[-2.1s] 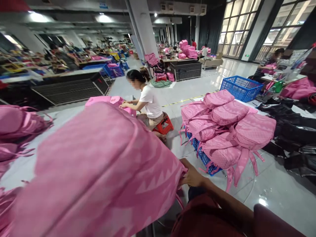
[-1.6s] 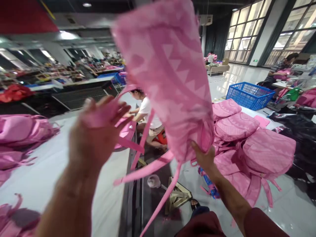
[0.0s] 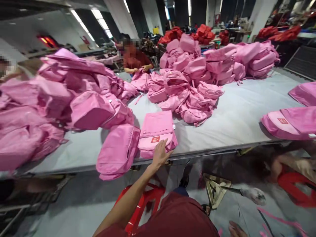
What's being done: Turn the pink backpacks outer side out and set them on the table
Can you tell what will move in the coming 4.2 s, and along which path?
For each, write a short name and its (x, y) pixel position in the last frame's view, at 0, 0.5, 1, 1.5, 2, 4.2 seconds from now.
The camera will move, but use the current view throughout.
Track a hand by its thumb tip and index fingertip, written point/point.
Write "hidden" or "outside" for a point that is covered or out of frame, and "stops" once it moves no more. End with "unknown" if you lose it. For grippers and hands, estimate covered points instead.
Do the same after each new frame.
pink backpack with red inner label: (157, 142) (156, 131) (190, 146) (202, 133) (203, 133) (209, 178)
left hand: (170, 151)/(168, 140) (158, 139)/(162, 137) (193, 137)/(200, 137) (194, 146)/(192, 147) (190, 140)/(190, 142) (201, 191)/(207, 199)

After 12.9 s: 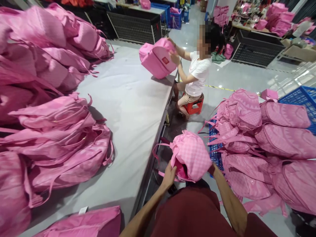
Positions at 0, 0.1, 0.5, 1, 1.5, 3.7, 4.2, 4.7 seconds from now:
pink backpack: (84, 224) (84, 224) (84, 224) (84, 224) (84, 224) (84, 224) outside outside
left hand: (180, 164)/(180, 157) (179, 163)/(179, 156) (182, 165)/(181, 156) (193, 162)/(191, 157) (180, 166)/(178, 156) (146, 217)/(142, 202) outside outside/(161, 234)

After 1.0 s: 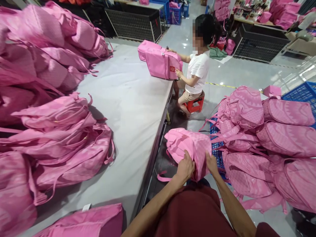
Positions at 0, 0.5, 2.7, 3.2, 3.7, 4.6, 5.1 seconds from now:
pink backpack: (84, 223) (84, 223) (84, 223) outside outside outside outside
left hand: (193, 161)/(191, 157) (180, 165)/(178, 156) (147, 217)/(143, 202) outside outside/(162, 233) outside outside
right hand: (206, 149)/(205, 159) (195, 154)/(196, 150) unknown

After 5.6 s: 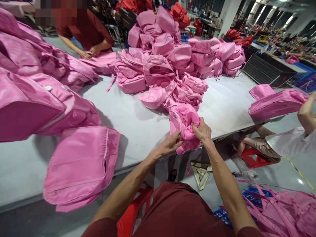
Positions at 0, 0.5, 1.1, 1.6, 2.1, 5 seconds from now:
pink backpack: (184, 126) (178, 137) (180, 143) (182, 141) (212, 167) (248, 171)
left hand: (181, 142)/(180, 140) (176, 161)/(169, 162) (164, 153)/(163, 159) unknown
right hand: (192, 123)/(197, 121) (198, 126)/(197, 115) (200, 127)/(199, 116) (188, 135)/(187, 124) (220, 164)/(220, 161) (268, 175)/(258, 182)

